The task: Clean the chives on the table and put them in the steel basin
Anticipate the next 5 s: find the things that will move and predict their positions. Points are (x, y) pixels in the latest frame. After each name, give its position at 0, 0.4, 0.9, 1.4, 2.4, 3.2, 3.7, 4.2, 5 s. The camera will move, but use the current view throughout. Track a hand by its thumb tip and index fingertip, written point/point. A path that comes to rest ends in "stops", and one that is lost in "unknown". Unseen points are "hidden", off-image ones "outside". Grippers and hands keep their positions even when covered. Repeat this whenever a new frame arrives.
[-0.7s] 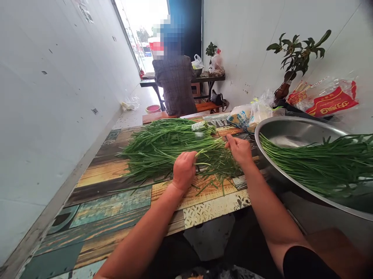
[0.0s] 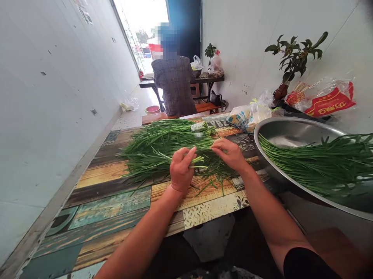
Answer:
small bunch of green chives: (170, 159) (172, 160) (173, 161) (173, 161) (171, 159) (177, 161) (178, 162) (177, 160) (170, 159)
left hand: (193, 157)/(197, 148) (197, 160)/(202, 155) (199, 162)/(203, 159) (197, 161)/(202, 157) (192, 157)/(195, 153) (203, 161)/(204, 162) (201, 162)/(205, 159) (199, 161)/(203, 160) (187, 155)/(189, 153)
right hand: (214, 149)/(211, 150) (210, 156)/(207, 153) (207, 158)/(205, 159) (225, 142)/(233, 155) (217, 148)/(217, 144) (214, 145)/(212, 150) (205, 156)/(204, 160) (214, 151)/(216, 154) (211, 150)/(208, 146)

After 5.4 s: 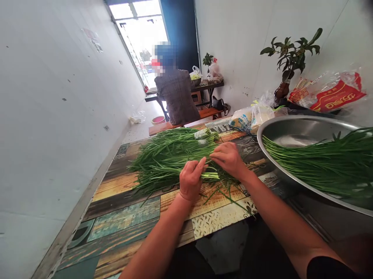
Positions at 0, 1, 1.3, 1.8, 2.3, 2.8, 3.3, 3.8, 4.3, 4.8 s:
left hand: (203, 167)/(206, 159) (205, 170)/(208, 166) (204, 169)/(208, 166) (202, 168)/(204, 165) (203, 169)/(207, 160) (209, 171)/(205, 173) (208, 171)/(208, 170) (205, 167)/(208, 162) (201, 168)/(206, 162) (206, 168)/(209, 164)
right hand: (211, 159)/(209, 159) (215, 155)/(216, 158) (217, 152)/(223, 155) (220, 155)/(219, 149) (211, 162)/(211, 163) (215, 156)/(216, 157) (214, 158)/(213, 158) (212, 161)/(211, 162) (217, 154)/(219, 158) (209, 159)/(211, 160)

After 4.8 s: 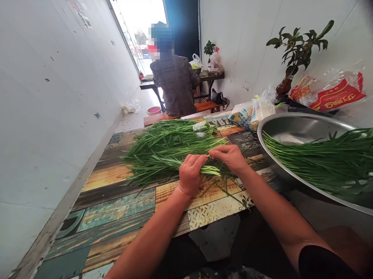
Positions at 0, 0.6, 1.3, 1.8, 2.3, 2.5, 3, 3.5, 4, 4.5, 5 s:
left hand: (205, 162)/(208, 158) (206, 162)/(208, 160) (198, 161)/(203, 154) (202, 163)/(206, 156) (202, 163)/(205, 156) (204, 162)/(207, 154) (203, 162)/(205, 158) (204, 163)/(205, 158) (199, 161)/(203, 157) (198, 158)/(198, 152) (206, 163)/(208, 160)
right hand: (209, 152)/(210, 153) (208, 154)/(211, 159) (216, 149)/(214, 150) (213, 151)/(212, 153) (211, 151)/(211, 153) (211, 151)/(214, 155) (211, 155)/(211, 155) (209, 157)/(207, 158) (230, 135)/(231, 148) (216, 151)/(216, 151) (211, 156)/(211, 157)

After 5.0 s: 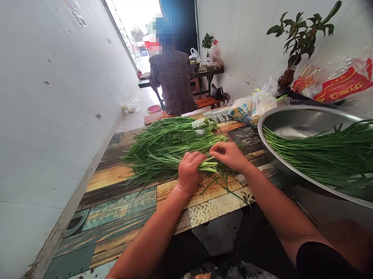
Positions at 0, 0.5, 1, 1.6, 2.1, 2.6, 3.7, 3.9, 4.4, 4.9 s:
left hand: (205, 160)/(207, 158) (203, 160)/(205, 158) (203, 160)/(205, 159) (191, 155)/(193, 149) (194, 155)/(195, 150) (203, 161)/(206, 158) stops
right hand: (210, 153)/(210, 154) (215, 147)/(222, 151) (210, 154)/(208, 156) (208, 153)/(211, 155) (213, 146)/(212, 148) (209, 152)/(208, 154) (211, 150)/(209, 155) (211, 151)/(209, 154) (212, 150)/(208, 152) (214, 149)/(211, 154)

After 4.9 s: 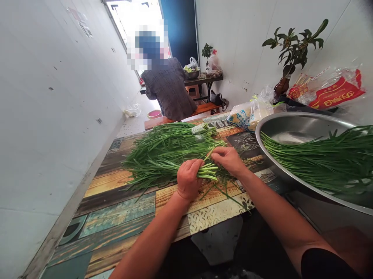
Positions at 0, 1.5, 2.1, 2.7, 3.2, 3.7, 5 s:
left hand: (203, 167)/(204, 163) (203, 168)/(206, 165) (203, 168)/(207, 162) (203, 166)/(205, 158) (202, 167)/(205, 158) (199, 164)/(202, 155) (200, 166)/(204, 160)
right hand: (213, 155)/(210, 159) (210, 152)/(218, 161) (208, 155)/(214, 163) (218, 148)/(218, 147) (217, 149)/(217, 149) (215, 151)/(214, 152) (213, 158)/(206, 157)

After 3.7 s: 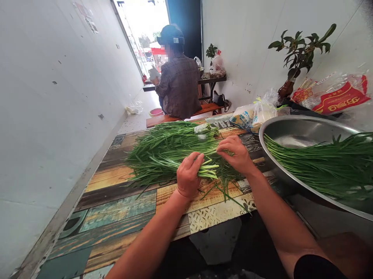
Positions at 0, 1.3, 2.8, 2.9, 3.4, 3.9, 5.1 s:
right hand: (219, 151)/(217, 152) (216, 159)/(209, 157) (217, 151)/(215, 152) (218, 154)/(215, 154) (220, 153)/(216, 153) (220, 148)/(219, 151) (212, 154)/(213, 159)

